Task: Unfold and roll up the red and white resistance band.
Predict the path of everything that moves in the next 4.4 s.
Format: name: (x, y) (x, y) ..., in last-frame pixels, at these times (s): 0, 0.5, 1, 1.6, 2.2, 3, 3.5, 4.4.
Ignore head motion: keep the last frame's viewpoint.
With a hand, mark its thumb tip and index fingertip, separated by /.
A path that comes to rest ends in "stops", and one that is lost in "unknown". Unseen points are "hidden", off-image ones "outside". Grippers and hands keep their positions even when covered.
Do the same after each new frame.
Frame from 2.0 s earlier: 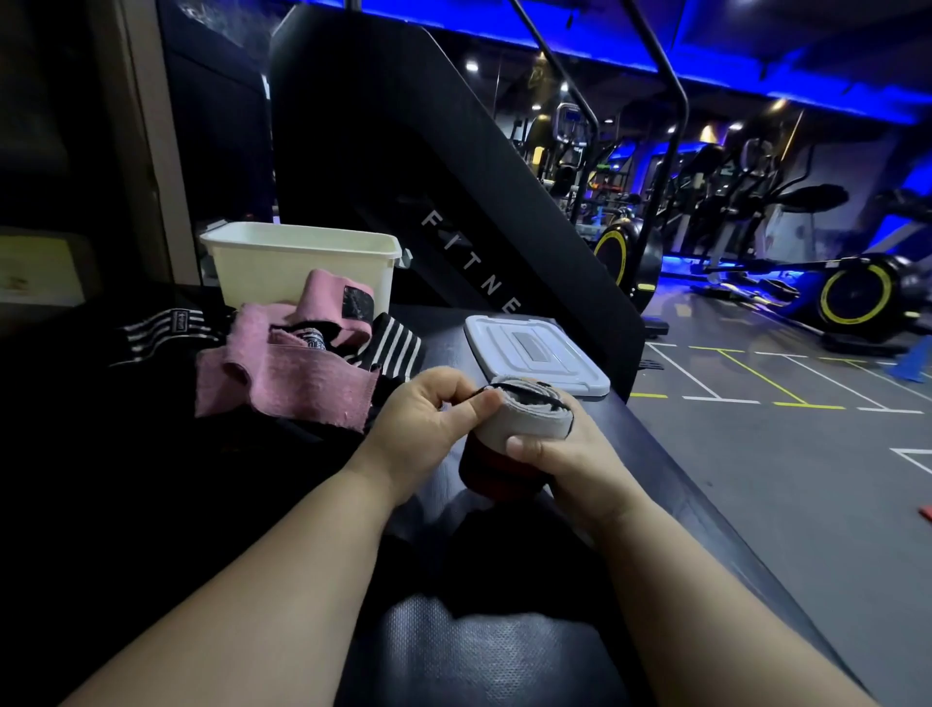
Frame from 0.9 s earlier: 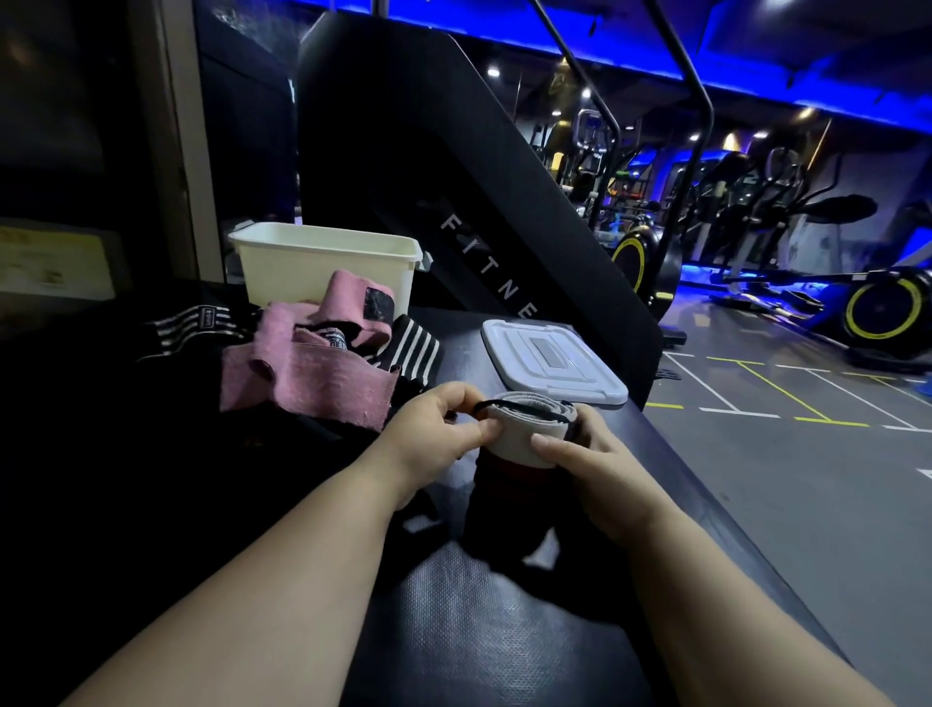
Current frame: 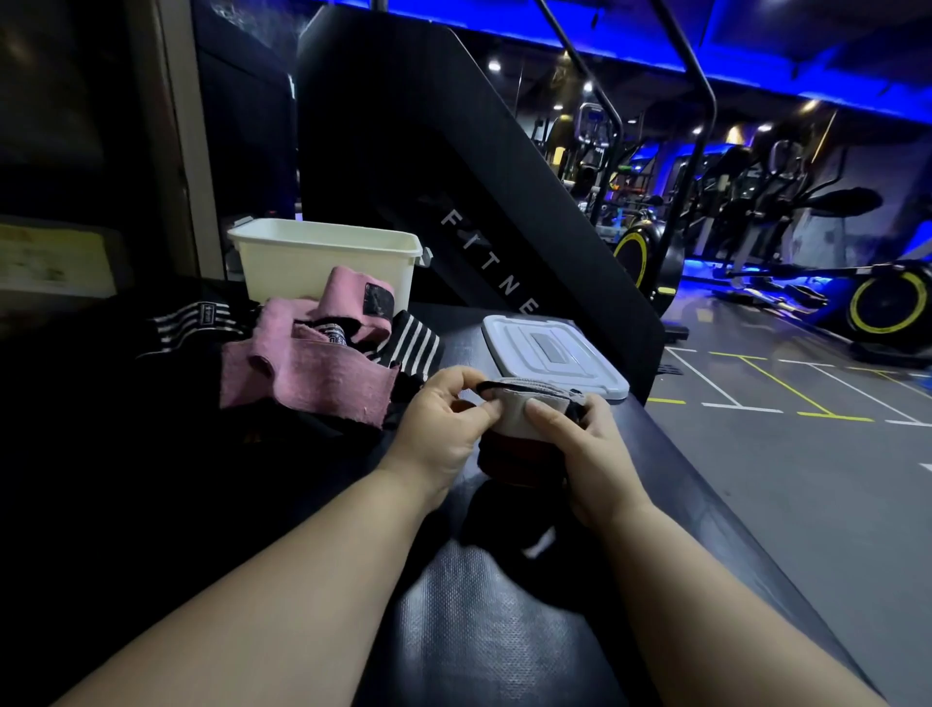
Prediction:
red and white resistance band: (523, 433) (530, 437) (531, 435) (519, 430) (527, 426) (521, 432) (518, 443) (541, 468)
left hand: (511, 402)/(508, 390) (524, 416)/(514, 406) (517, 422)/(513, 410) (486, 421)/(508, 402) (518, 404)/(504, 425) (514, 436)/(516, 402) (531, 461)/(522, 409) (528, 522)/(518, 435)
right hand: (519, 403)/(536, 394) (527, 411)/(548, 397) (522, 414)/(547, 401) (527, 420)/(546, 399) (528, 418)/(543, 398) (523, 475)/(522, 409) (527, 492)/(519, 415) (548, 531)/(555, 434)

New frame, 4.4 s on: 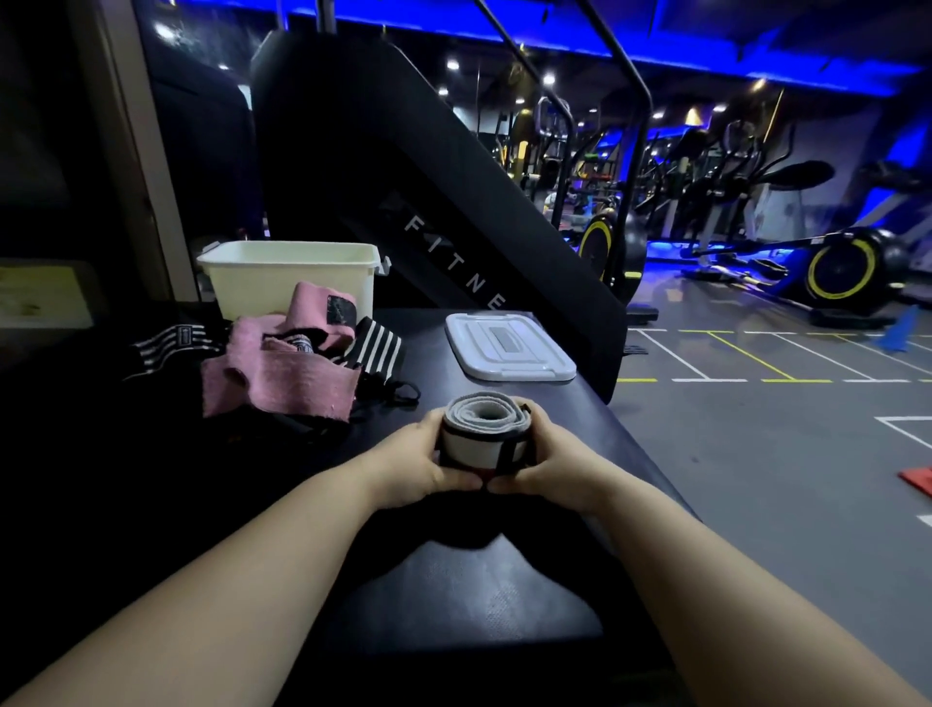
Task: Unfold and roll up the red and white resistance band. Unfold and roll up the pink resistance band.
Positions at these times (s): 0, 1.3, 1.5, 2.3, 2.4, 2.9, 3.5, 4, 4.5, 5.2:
red and white resistance band: (485, 439) (558, 379) (558, 378) (556, 386) stops
pink resistance band: (280, 380) (280, 380) (280, 380) (322, 385) (309, 384) (327, 380) (372, 371) (387, 396) (394, 408) (386, 407)
left hand: (476, 484)/(467, 414) (540, 398)/(536, 373) (535, 400)/(530, 382) (291, 376)/(263, 345) (271, 385)/(229, 355) (270, 338)/(251, 321) (369, 396)/(383, 375) (342, 371)/(331, 352) (354, 395)/(372, 377) (339, 373)/(321, 374)
right hand: (492, 490)/(495, 410) (561, 409)/(575, 355) (562, 408)/(584, 366) (375, 388)/(385, 393) (357, 385)/(369, 385) (343, 390)/(359, 359) (353, 374)/(379, 362) (392, 357)/(415, 376) (377, 362)/(400, 332) (382, 359)/(395, 371)

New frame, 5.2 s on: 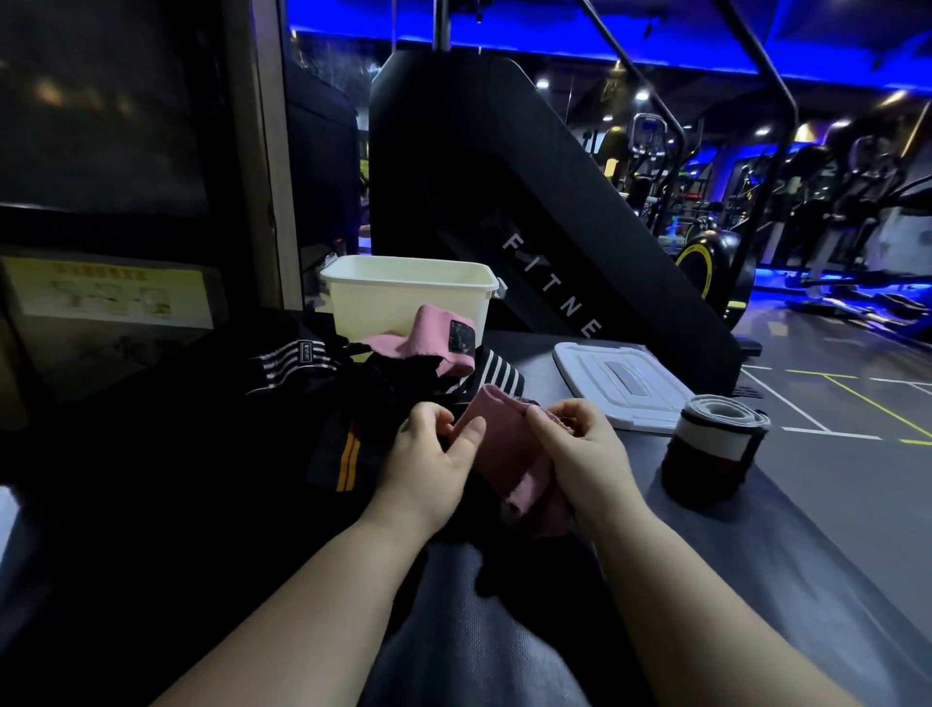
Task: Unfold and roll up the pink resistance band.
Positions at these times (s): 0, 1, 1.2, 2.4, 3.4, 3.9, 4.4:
pink resistance band: (513, 456) (503, 575) (500, 544) (658, 640) (563, 640) (509, 624) (511, 630)
left hand: (474, 417)/(450, 414) (508, 517)/(533, 505) (504, 493)/(498, 507) (674, 660)/(656, 590) (545, 640)/(517, 587) (497, 627)/(504, 563) (509, 631)/(524, 572)
right hand: (524, 406)/(536, 420) (526, 500)/(555, 470) (584, 496)/(600, 502) (814, 651)/(829, 572) (611, 626)/(584, 556) (526, 642)/(533, 557) (525, 647)/(535, 559)

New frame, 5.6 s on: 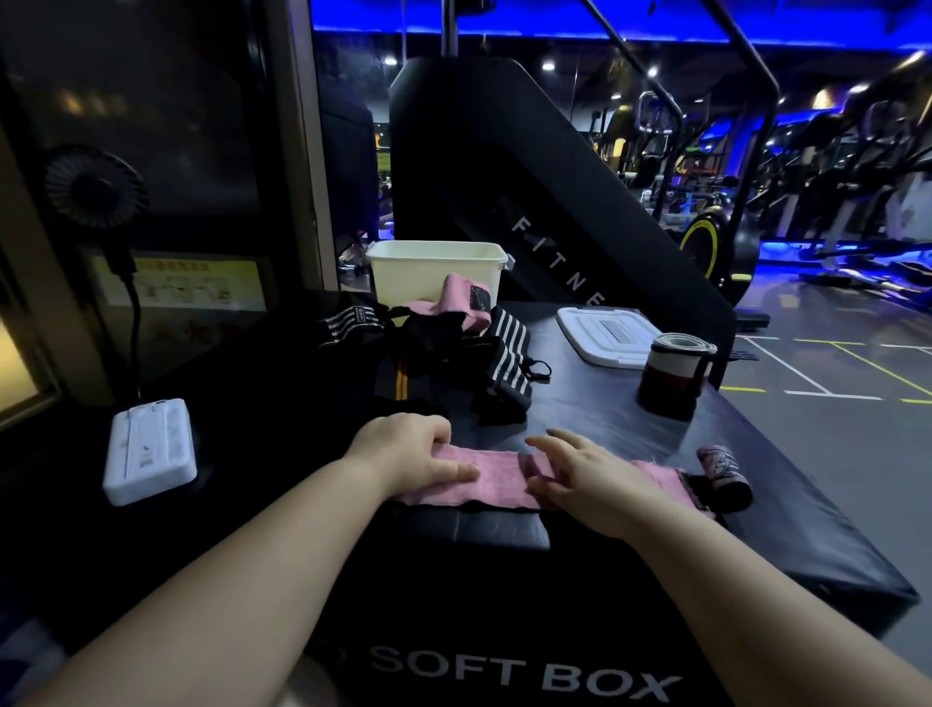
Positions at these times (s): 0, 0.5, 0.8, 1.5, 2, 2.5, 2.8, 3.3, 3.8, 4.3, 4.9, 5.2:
pink resistance band: (507, 480) (469, 475) (454, 473) (465, 474) (512, 477) (539, 485) (537, 484) (531, 489) (457, 486) stops
pink resistance band: (459, 302) (459, 302) (459, 302) (459, 302) (459, 302) (459, 302) (459, 302) (459, 302) (459, 302) (453, 297) (475, 294) (493, 314)
left hand: (483, 466)/(443, 447) (415, 461)/(395, 451) (391, 433)/(378, 430) (453, 439)/(456, 421) (491, 453)/(479, 417) (533, 478)/(522, 437) (532, 469)/(522, 436) (527, 452)/(514, 429) (455, 320)/(440, 334) (430, 304)/(418, 302) (423, 283)/(409, 289) (455, 293)/(454, 297)
right hand: (526, 472)/(519, 431) (472, 470)/(481, 462) (450, 479)/(481, 463) (458, 468)/(465, 451) (570, 468)/(577, 443) (574, 478)/(572, 445) (576, 472)/(573, 442) (573, 465)/(569, 435) (509, 337)/(515, 355) (436, 286)/(466, 273) (484, 295)/(488, 264) (499, 325)/(500, 292)

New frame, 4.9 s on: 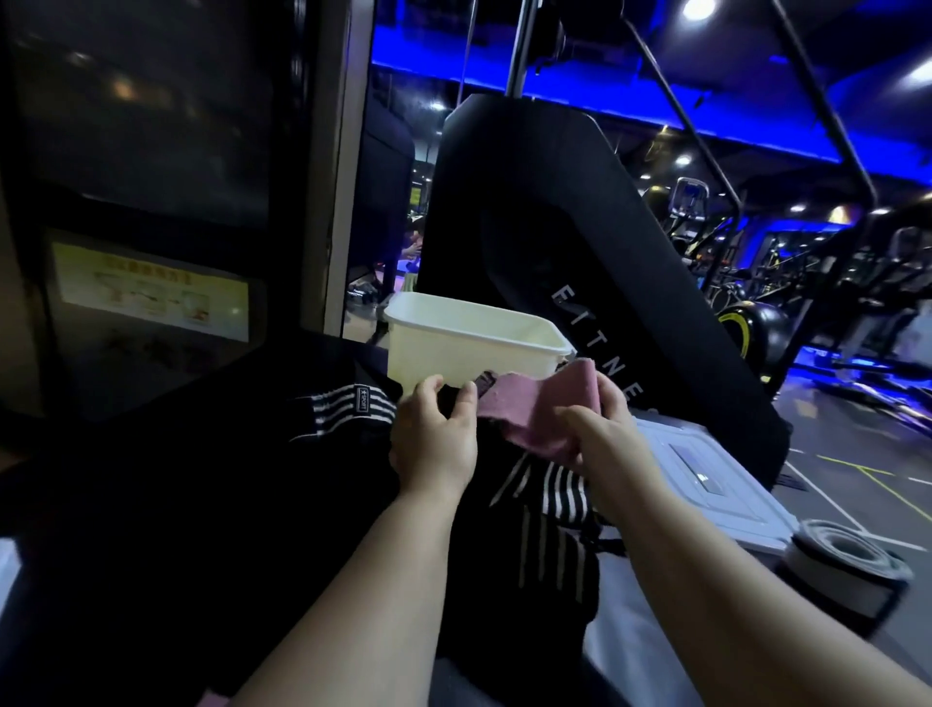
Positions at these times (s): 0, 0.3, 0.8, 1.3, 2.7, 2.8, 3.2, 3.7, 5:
pink resistance band: (542, 408) (572, 452) (599, 475) (605, 510) (673, 488) (710, 479) (646, 548) (589, 510) (653, 482)
black band with white stripes: (550, 510) (550, 510) (550, 510) (550, 510) (550, 510) (550, 510) (572, 536) (514, 464) (510, 464)
left hand: (471, 383)/(446, 381) (518, 408)/(509, 407) (561, 441)/(544, 433) (600, 475)/(529, 395) (622, 482)/(576, 442) (610, 544)/(594, 483) (573, 546)/(569, 507) (502, 479)/(491, 441) (525, 469)/(523, 453)
right hand: (560, 418)/(571, 371) (595, 493)/(597, 429) (612, 481)/(636, 449) (629, 527)/(624, 490) (676, 452)/(658, 443) (703, 448)/(720, 450) (619, 517)/(620, 531) (577, 482)/(591, 497) (657, 451)/(648, 480)

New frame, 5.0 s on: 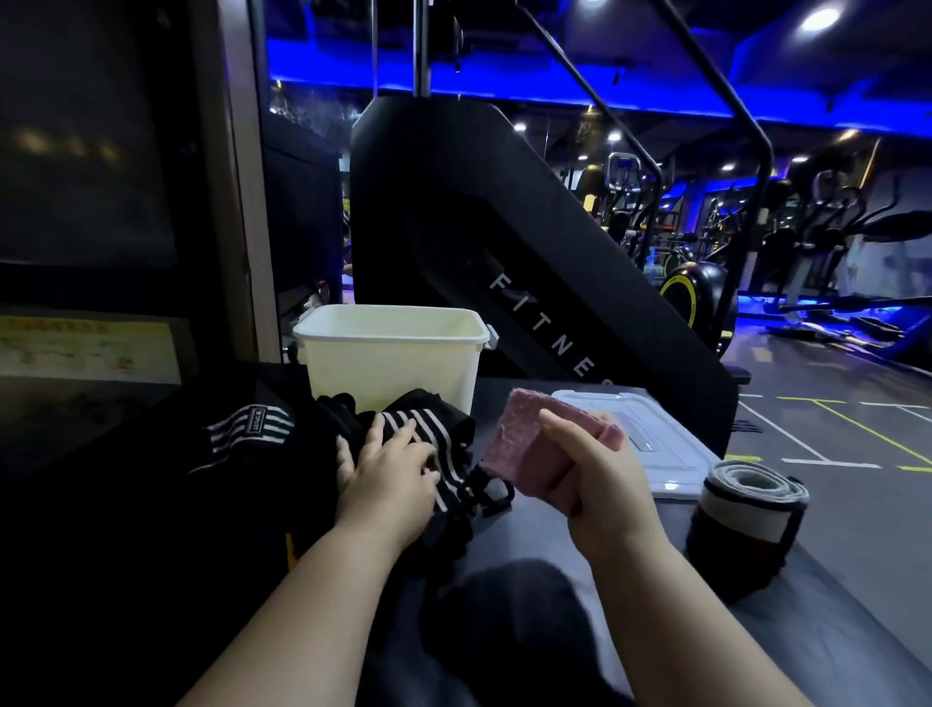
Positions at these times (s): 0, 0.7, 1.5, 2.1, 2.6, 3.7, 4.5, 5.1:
pink resistance band: (542, 446) (479, 435) (481, 485) (607, 617) (665, 680) (680, 681) (620, 704) (544, 677)
left hand: (439, 457)/(440, 441) (445, 381)/(475, 391) (524, 461)/(512, 465) (621, 628)/(602, 552) (673, 698)/(654, 602) outside/(656, 625) (606, 706)/(576, 655) outside
right hand: (541, 416)/(544, 445) (498, 415)/(504, 398) (512, 405)/(516, 415) (657, 630)/(647, 553) outside/(732, 615) (798, 682)/(768, 645) (649, 690)/(648, 647) outside/(651, 656)

